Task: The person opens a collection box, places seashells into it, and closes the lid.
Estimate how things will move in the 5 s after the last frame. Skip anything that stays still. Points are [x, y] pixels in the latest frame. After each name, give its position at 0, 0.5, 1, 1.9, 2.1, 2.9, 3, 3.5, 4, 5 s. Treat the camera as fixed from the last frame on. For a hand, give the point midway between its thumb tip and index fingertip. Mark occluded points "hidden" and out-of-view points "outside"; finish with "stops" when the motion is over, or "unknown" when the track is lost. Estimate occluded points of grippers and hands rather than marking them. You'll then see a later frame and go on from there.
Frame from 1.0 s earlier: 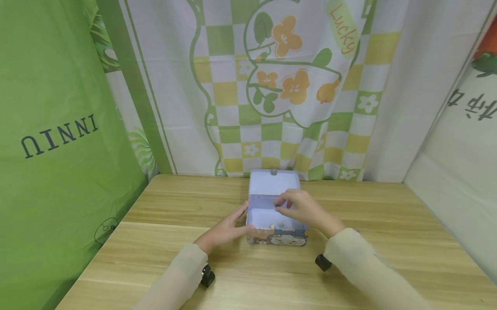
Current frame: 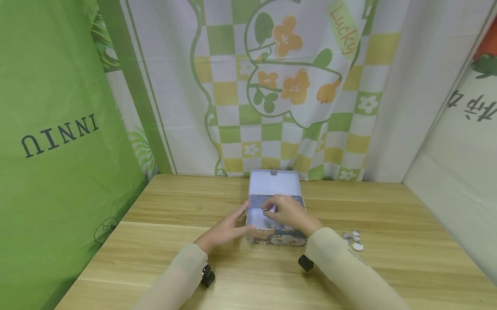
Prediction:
small dark seashell: [264, 211] hidden hidden [282, 227] stops
small gray-white seashell: [347, 236] [347, 236] [347, 236] [347, 236] [347, 236] [347, 236] [347, 236] [347, 236] [345, 230] [325, 211]
right hand: [268, 212] [271, 212] [282, 210] [326, 215] [334, 218] [347, 234] [347, 235] [347, 235] [347, 231] [326, 210]

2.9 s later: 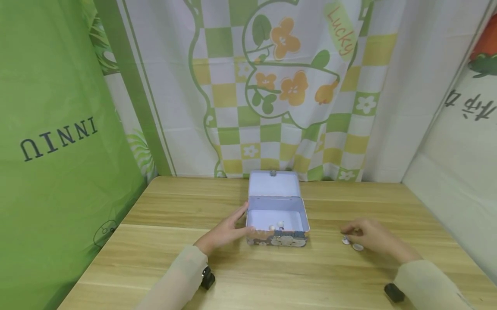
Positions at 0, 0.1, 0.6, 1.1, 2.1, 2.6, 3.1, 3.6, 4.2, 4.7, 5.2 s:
small gray-white seashell: [346, 237] [346, 237] [346, 236] [344, 231] [324, 211] [294, 206] [273, 205] [266, 209] [271, 215] [274, 220] [274, 220]
right hand: [347, 235] [347, 235] [347, 235] [346, 231] [326, 211] [298, 207] [276, 205] [269, 209] [271, 211] [279, 210] [297, 212]

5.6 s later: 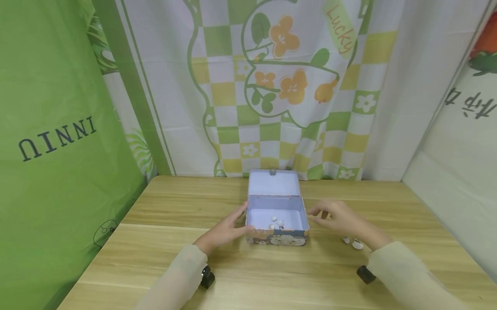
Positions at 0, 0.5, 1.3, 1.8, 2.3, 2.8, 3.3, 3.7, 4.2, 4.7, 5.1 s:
small white seashell: [346, 240] [346, 240] [345, 240] [346, 240] [344, 231] [337, 219] [318, 211] [301, 205] [288, 205] [285, 206] [285, 225]
right hand: [315, 216] [335, 225] [345, 238] [345, 239] [344, 231] [337, 218] [319, 211] [304, 205] [292, 205] stops

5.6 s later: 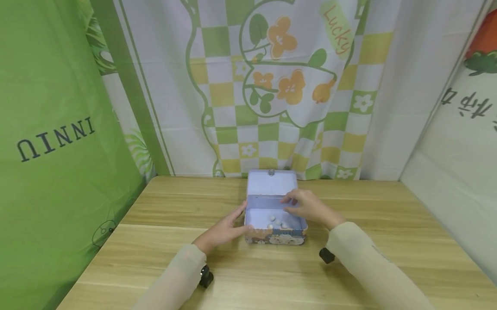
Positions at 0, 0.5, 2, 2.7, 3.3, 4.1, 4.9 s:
larger white seashell: [355, 246] [355, 246] [355, 246] [354, 245] [345, 234] [312, 214] [286, 205]
right hand: [289, 207] [300, 208] [352, 243] [351, 245] [344, 233] [313, 214] [288, 205]

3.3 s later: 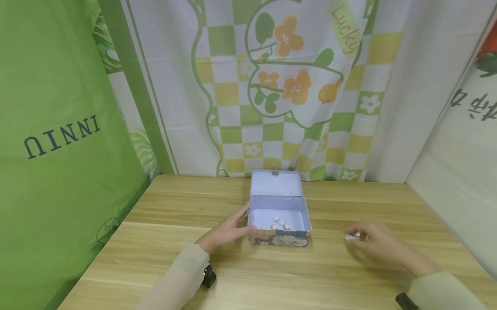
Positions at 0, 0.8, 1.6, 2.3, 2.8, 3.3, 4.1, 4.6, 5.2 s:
larger white seashell: [350, 237] [317, 216] [291, 206] [284, 213] stops
right hand: [348, 236] [318, 216] [293, 206] [289, 206] [290, 206] [306, 207] [350, 221] [358, 233] [359, 234]

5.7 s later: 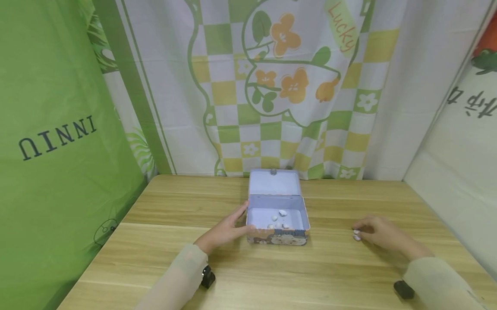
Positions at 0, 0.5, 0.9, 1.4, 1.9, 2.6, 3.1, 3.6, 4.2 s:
small white seashell: [356, 232] [353, 225] [343, 218] [327, 213] [307, 210] [289, 208] [290, 217] stops
right hand: [358, 232] [354, 225] [345, 219] [329, 212] [311, 210] [292, 208] [290, 209] [291, 209] [305, 210]

